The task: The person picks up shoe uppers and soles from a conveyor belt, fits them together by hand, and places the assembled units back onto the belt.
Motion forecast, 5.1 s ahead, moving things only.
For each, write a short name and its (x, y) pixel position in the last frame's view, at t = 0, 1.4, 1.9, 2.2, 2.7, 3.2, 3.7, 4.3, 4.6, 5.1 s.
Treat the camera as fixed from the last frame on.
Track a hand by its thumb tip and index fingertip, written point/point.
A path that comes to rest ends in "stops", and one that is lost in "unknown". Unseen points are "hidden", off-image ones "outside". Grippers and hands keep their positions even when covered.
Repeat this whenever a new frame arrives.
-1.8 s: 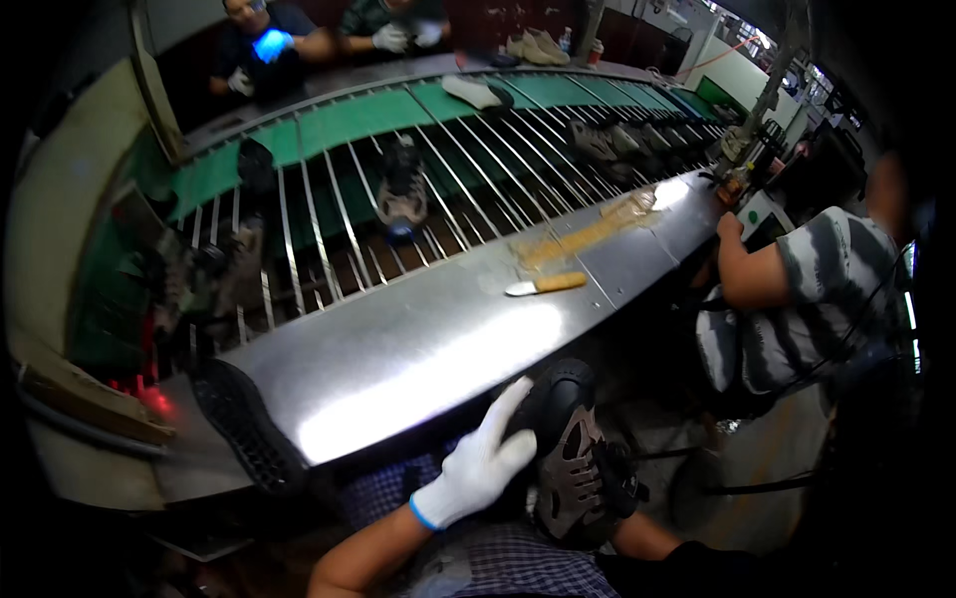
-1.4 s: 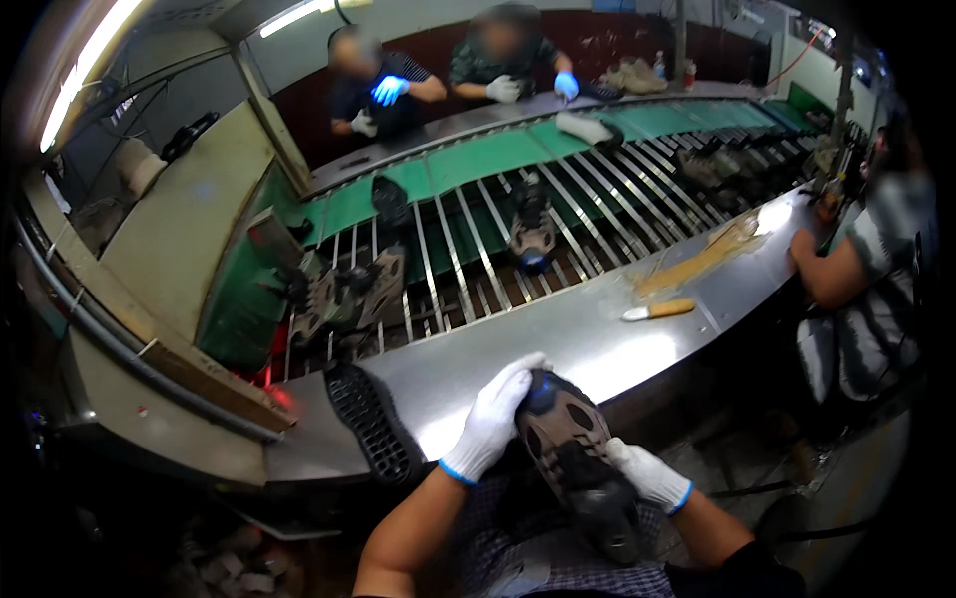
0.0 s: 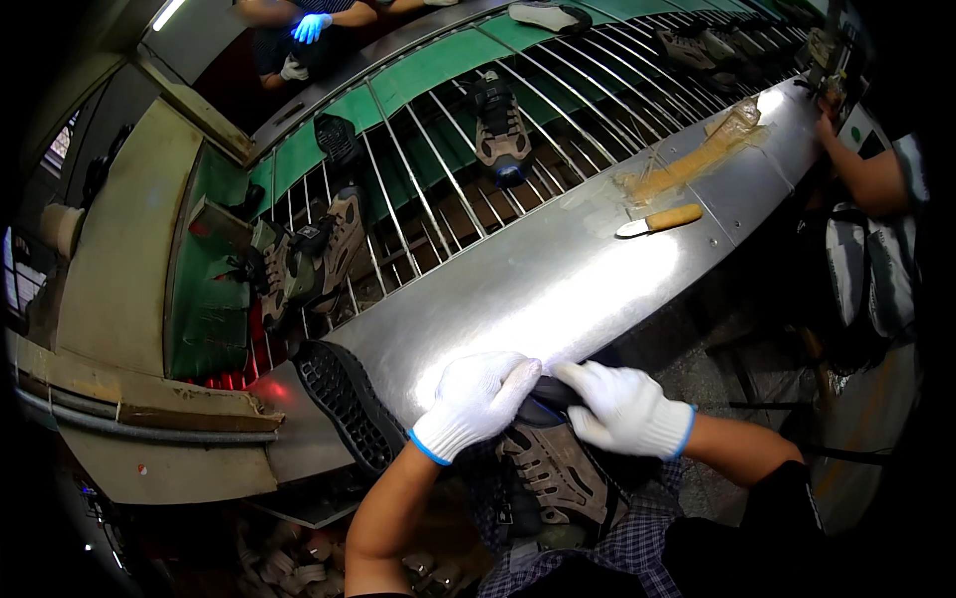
brown and black shoe upper: (553, 471) (552, 492) (535, 511) (546, 464) (573, 442) (579, 423) (577, 405) (587, 407) stops
black rubber sole: (553, 389) (515, 419) (527, 439) (546, 404) (630, 440) (626, 463) (625, 470) (617, 455) stops
left hand: (536, 365)/(531, 374) (493, 383)/(488, 359) (440, 404)/(458, 374) (488, 437)/(483, 386) (588, 465)/(560, 399) (562, 377)/(575, 363) (627, 486)/(586, 467) (623, 476)/(576, 462) stops
right hand: (577, 412)/(557, 364) (524, 479)/(520, 382) (530, 515)/(500, 389) (675, 387)/(586, 367) (591, 425)/(577, 375) (631, 504)/(617, 447) (632, 513)/(627, 436) (628, 497)/(629, 412) stops

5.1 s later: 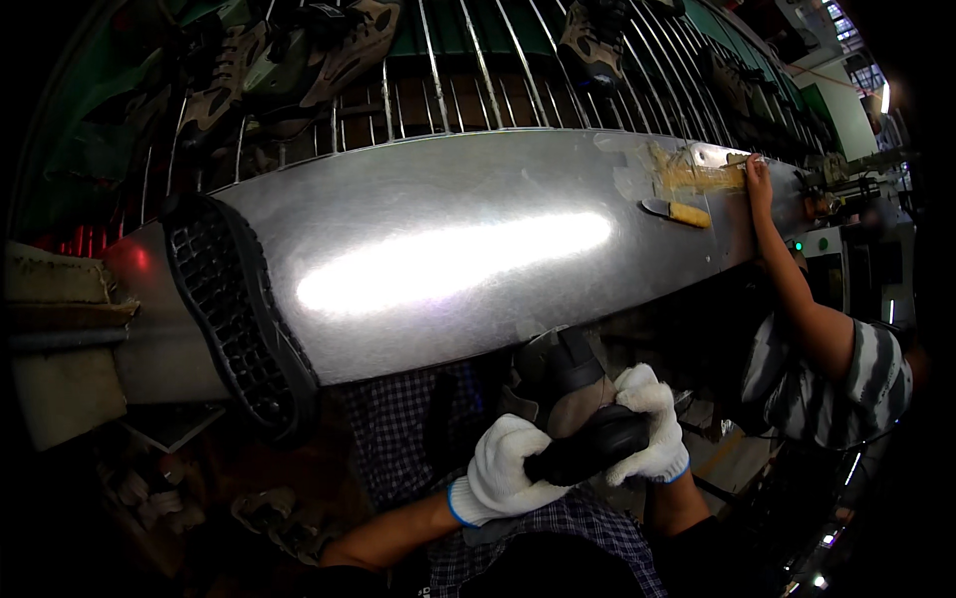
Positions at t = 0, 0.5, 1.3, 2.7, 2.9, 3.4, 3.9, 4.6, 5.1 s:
brown and black shoe upper: (565, 386) (542, 400) (527, 472) (526, 477) (521, 484) (568, 309) (526, 287) (542, 262) (522, 274)
black rubber sole: (590, 446) (563, 459) (535, 535) (535, 531) (532, 539) (604, 231) (561, 216) (530, 185) (522, 196)
knife with yellow handle: (677, 212) (677, 212) (677, 212) (677, 212) (677, 212) (677, 212) (677, 212) (683, 196) (602, 234)
left hand: (580, 467)/(549, 440) (524, 473)/(468, 359) (504, 411)/(521, 421) (529, 406)/(535, 428) (506, 416)/(519, 435) (632, 402)/(638, 337) (593, 362)/(609, 323) (465, 313)/(418, 192) (486, 310)/(453, 194)
right hand: (598, 493)/(619, 403) (564, 501)/(584, 389) (529, 541)/(553, 489) (550, 538)/(549, 439) (551, 546)/(560, 440) (685, 321)/(643, 238) (645, 275)/(635, 228) (673, 204)/(679, 189) (552, 291)/(551, 212)

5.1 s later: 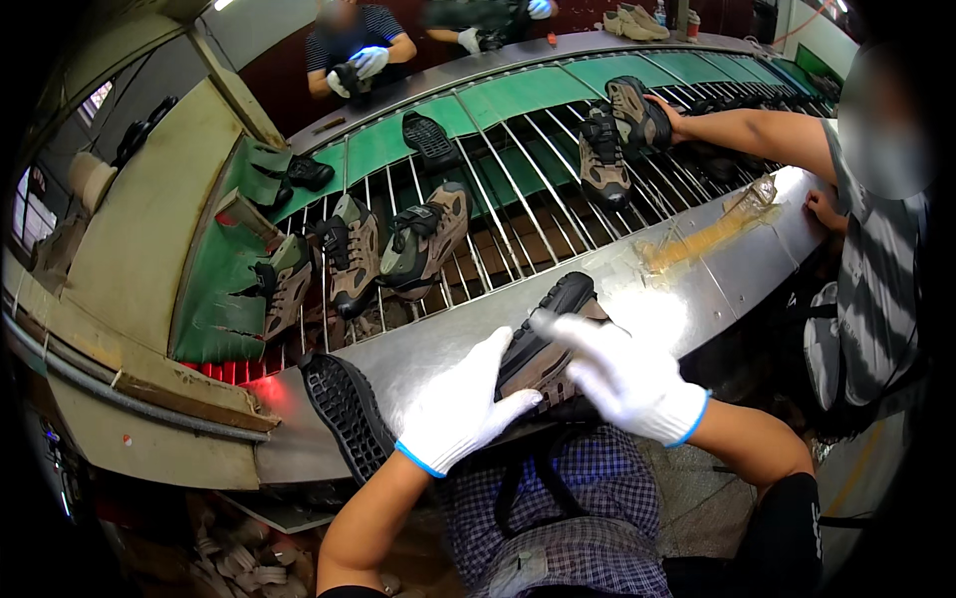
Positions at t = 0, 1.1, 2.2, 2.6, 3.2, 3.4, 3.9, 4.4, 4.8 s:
brown and black shoe upper: (556, 371) (435, 332) (501, 384) (504, 389) (488, 394) (487, 398) (521, 166) (512, 186) (512, 186)
black rubber sole: (544, 320) (487, 337) (503, 309) (511, 311) (491, 331) (470, 354) (498, 170) (504, 205) (504, 205)
knife with yellow handle: (565, 332) (538, 395) (536, 333) (546, 337) (564, 308) (578, 309) (608, 309) stops
brown and black shoe upper: (603, 158) (603, 158) (603, 158) (603, 158) (603, 158) (603, 158) (603, 158) (636, 150) (646, 139)
left hand: (535, 399)/(500, 329) (417, 337)/(378, 298) (525, 378)/(480, 303) (519, 385)/(480, 310) (506, 400)/(478, 343) (470, 462)/(417, 440) (491, 375)/(452, 330) (480, 404)/(460, 380) (485, 398)/(460, 375)
right hand: (567, 376)/(552, 326) (521, 401)/(524, 350) (543, 343)/(564, 323) (553, 348)/(577, 331) (574, 324)/(592, 305) (587, 316)/(578, 273) (551, 227)/(587, 197) (622, 144)/(634, 138) (659, 126)/(652, 128)

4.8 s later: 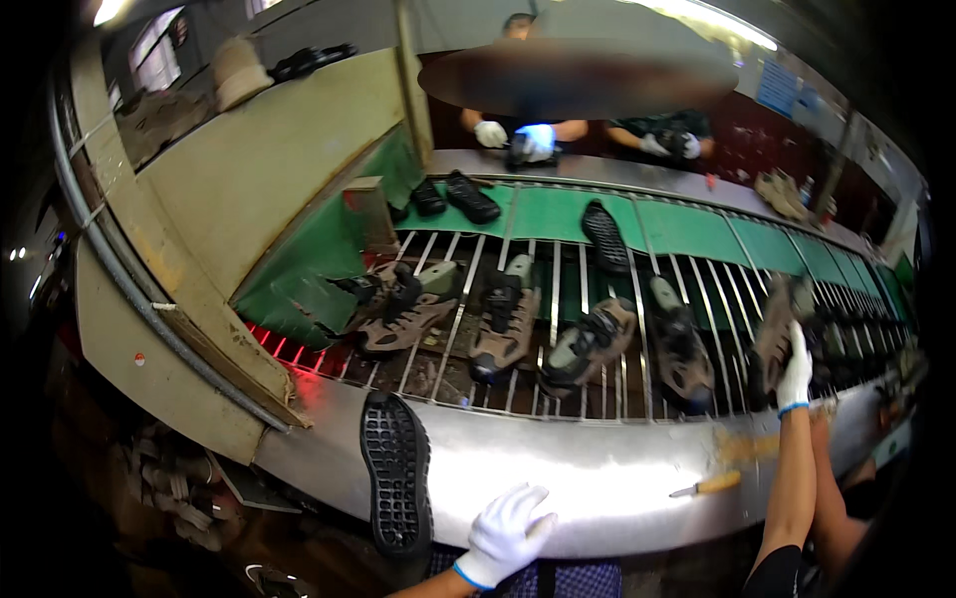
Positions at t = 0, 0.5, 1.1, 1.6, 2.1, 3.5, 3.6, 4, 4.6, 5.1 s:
brown and black shoe upper: (777, 332) (559, 504) outside outside outside outside outside outside outside outside
black rubber sole: (396, 472) (396, 472) (396, 467) (530, 563) (542, 567) (519, 594) (519, 592) (536, 562) (537, 589) (569, 594)
left hand: (549, 516)/(539, 487) (519, 556)/(512, 514) (410, 401)/(406, 383) (556, 527)/(556, 524) (597, 553)/(587, 559) (573, 580)/(571, 573) (572, 579)/(576, 567) (513, 572)/(523, 561) outside/(529, 588) outside/(616, 590)
right hand: (794, 327)/(787, 324) (545, 516)/(550, 486) outside/(627, 590) (621, 578)/(571, 577) (587, 597)/(559, 586) outside/(544, 589) outside/(543, 589) outside/(528, 595) outside outside

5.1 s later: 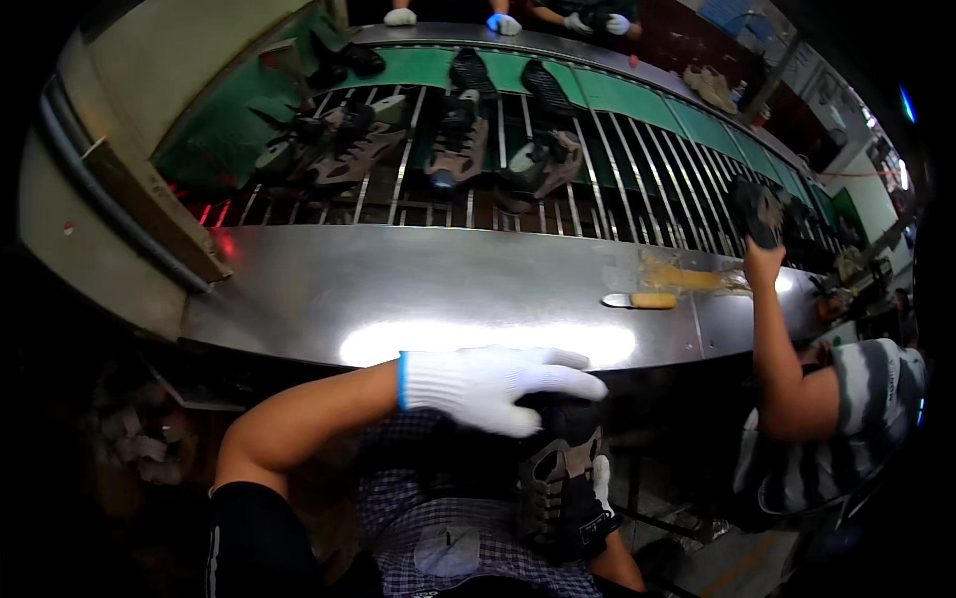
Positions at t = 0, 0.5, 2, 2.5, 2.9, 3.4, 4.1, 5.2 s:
brown and black shoe upper: (565, 478) (558, 487) (550, 476) (553, 487) (557, 490) (507, 463) (432, 460) (422, 458)
black rubber sole: (538, 411) (536, 430) (532, 406) (546, 420) (543, 427) (487, 387) (432, 359) (446, 388)
left hand: (521, 426)/(587, 399) (545, 405)/(587, 391) (506, 432)/(532, 376) (511, 454)/(544, 395) (516, 479)/(528, 405) (497, 419)/(498, 338) (422, 413)/(448, 354) (454, 346)/(447, 361)
right hand: (585, 454)/(542, 455) (604, 458)/(538, 457) (588, 456)/(526, 458) (588, 464)/(538, 460) (584, 463)/(540, 456) (533, 425)/(494, 415) (461, 387)/(467, 355) (461, 456)/(472, 392)

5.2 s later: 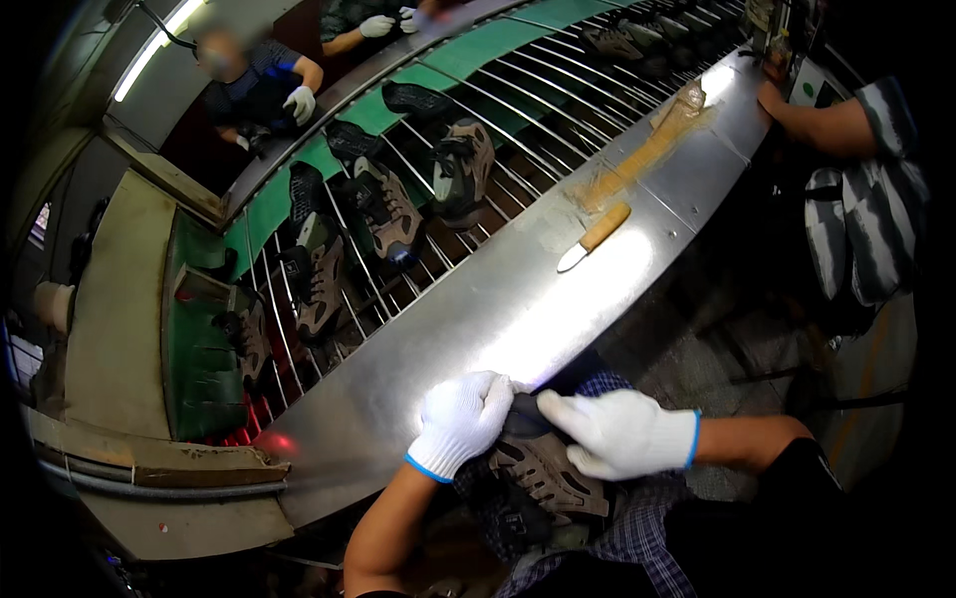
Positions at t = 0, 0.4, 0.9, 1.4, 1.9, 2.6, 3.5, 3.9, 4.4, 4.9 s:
brown and black shoe upper: (545, 475) (544, 486) (553, 466) (560, 446) (518, 473) (564, 414) (580, 419) (559, 426) (539, 505) (545, 508)
black rubber sole: (523, 411) (490, 424) (467, 513) (598, 434) (610, 449) (616, 465) (618, 458) (597, 460) (569, 545) (579, 545)
left hand: (504, 376)/(510, 388) (465, 386)/(478, 381) (453, 466)/(470, 435) (573, 485)/(544, 417) (512, 457)/(501, 421) (624, 480)/(576, 465) (627, 480)/(577, 462) (561, 484)/(506, 432) (516, 464)/(545, 471) (528, 466)/(553, 473)
right hand: (573, 452)/(544, 399) (529, 474)/(502, 410) (504, 576)/(443, 504) (586, 394)/(546, 377) (657, 432)/(637, 421) (628, 501)/(616, 428) (642, 495)/(621, 407) (630, 500)/(595, 385) (585, 562)/(539, 504) (592, 557)/(547, 497)

